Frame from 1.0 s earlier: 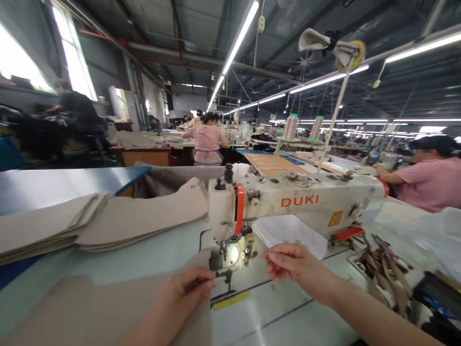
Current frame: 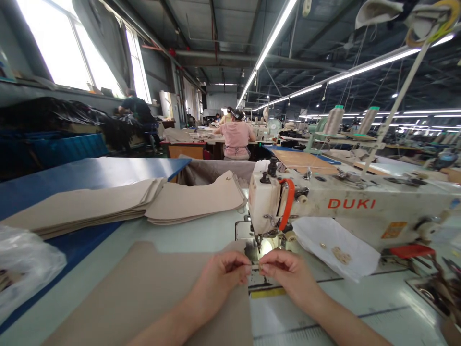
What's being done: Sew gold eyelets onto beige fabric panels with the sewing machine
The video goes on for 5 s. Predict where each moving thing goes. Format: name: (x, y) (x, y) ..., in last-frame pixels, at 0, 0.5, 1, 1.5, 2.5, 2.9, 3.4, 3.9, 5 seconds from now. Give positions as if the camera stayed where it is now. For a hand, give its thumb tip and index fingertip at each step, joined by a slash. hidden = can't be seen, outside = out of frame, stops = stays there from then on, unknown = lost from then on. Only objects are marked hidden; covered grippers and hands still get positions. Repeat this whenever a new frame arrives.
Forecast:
beige fabric panel: (158, 298) (158, 298) (158, 298) (158, 298) (158, 298) (158, 298) (158, 298) (164, 312) (179, 318)
small gold ring: (259, 265) (254, 271) (252, 270) (250, 264) (249, 267) (250, 266) (251, 267) (245, 268) hidden
left hand: (252, 269)/(251, 272) (251, 276)/(255, 280) (251, 275)/(251, 276) (254, 266)/(248, 265) (246, 276)/(243, 274) (250, 272)/(247, 272) (246, 274)/(250, 276) (235, 279)/(240, 261) (245, 269)/(248, 280)
right hand: (260, 268)/(260, 267) (256, 274)/(256, 272) (259, 273)/(256, 271) (250, 264)/(252, 264) (258, 273)/(257, 276) (255, 274)/(257, 276) (256, 274)/(253, 276) (248, 272)/(252, 273) (259, 268)/(255, 273)

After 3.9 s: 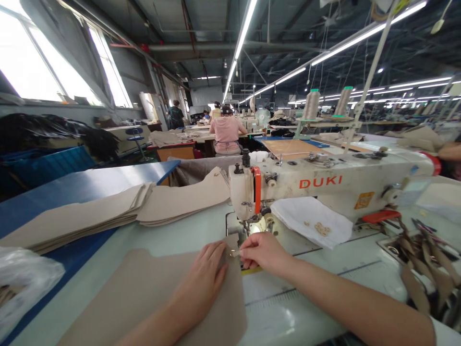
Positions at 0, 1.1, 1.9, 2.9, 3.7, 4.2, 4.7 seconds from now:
beige fabric panel: (155, 296) (163, 300) (164, 290) (166, 293) (165, 296) (189, 267) (191, 263)
left hand: (224, 264)/(229, 248) (233, 254)/(237, 263) (234, 253)/(237, 260) (236, 252)/(239, 258) (236, 254)/(243, 255) (247, 236)/(251, 239) (248, 234)/(252, 237)
right hand: (236, 256)/(239, 256) (247, 251)/(243, 256) (241, 281)/(241, 281) (239, 271)/(238, 268) (243, 269)/(243, 270) (254, 250)/(252, 250) (254, 248)/(251, 249)

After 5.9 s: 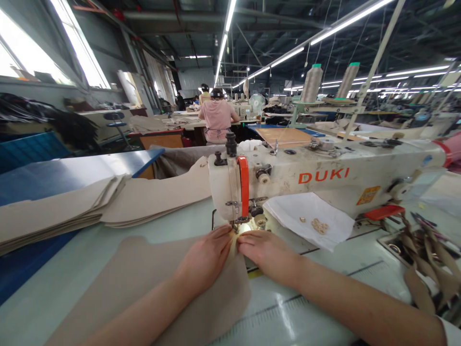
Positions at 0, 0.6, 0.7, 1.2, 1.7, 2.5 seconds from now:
beige fabric panel: (160, 284) (157, 291) (155, 290) outside outside (164, 192)
left hand: (232, 240)/(237, 237) (233, 238)/(239, 236) (231, 239)/(237, 238) (204, 308)/(215, 266) (17, 193)/(54, 169) (151, 197)/(146, 184)
right hand: (243, 255)/(240, 256) (243, 255)/(239, 255) (242, 257)/(238, 256) (231, 285)/(225, 284) (230, 279)/(224, 285) (233, 274)/(224, 285)

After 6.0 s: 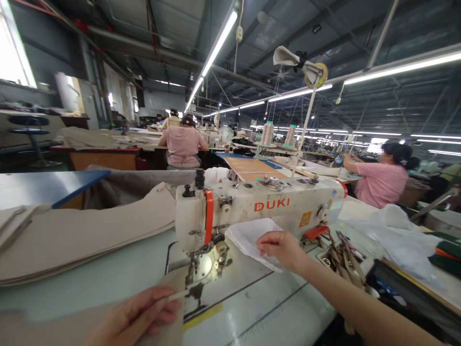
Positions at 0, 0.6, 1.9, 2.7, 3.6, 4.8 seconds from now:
beige fabric panel: (79, 329) (79, 329) (79, 329) (79, 329) (79, 329) outside
small gold ring: (259, 244) (180, 297) (175, 306) (169, 320) (166, 312) (184, 325)
short beige fabric strip: hidden (169, 301) (165, 306) (170, 319) (167, 312) (192, 320)
right hand: (256, 246)/(253, 249) (179, 299)/(177, 300) (174, 306)/(178, 300) (171, 322)/(172, 325) (172, 313)/(174, 313) (201, 322)/(200, 324)

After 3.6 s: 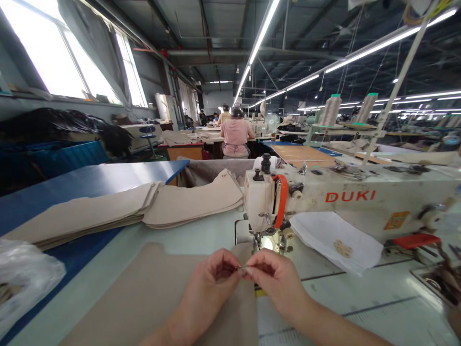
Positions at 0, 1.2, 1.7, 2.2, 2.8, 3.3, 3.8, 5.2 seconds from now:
beige fabric panel: (166, 298) (164, 306) (162, 323) (163, 330) (169, 322) (172, 316) (169, 315) (169, 321)
small gold ring: (243, 270) (257, 285) (243, 269) hidden hidden hidden hidden hidden
short beige fabric strip: (244, 271) (264, 285) (250, 269) (252, 267) hidden hidden hidden hidden
left hand: (243, 272)/(237, 272) (237, 270)/(242, 259) (239, 289)/(242, 262) (250, 273)/(252, 281) stops
right hand: (248, 273)/(250, 273) (271, 289)/(271, 291) (253, 272)/(255, 275) (254, 269)/(255, 272) (273, 290)/(265, 292) (254, 294)/(254, 289) (256, 298)/(256, 298) (257, 297)/(257, 296)

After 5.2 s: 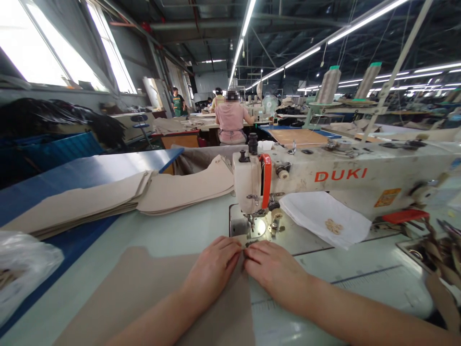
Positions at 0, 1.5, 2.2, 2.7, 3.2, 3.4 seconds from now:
beige fabric panel: (162, 296) (187, 265) (187, 267) (188, 261) (187, 263) (181, 272)
left hand: (239, 253)/(246, 258) (251, 227)/(255, 232) (250, 235)/(255, 233) (251, 231)/(253, 228) (251, 230)/(255, 229) (246, 238)/(252, 235)
right hand: (248, 272)/(248, 272) (258, 244)/(255, 244) (258, 249)/(258, 250) (259, 245)/(257, 244) (258, 245)/(256, 244) (256, 254)/(255, 254)

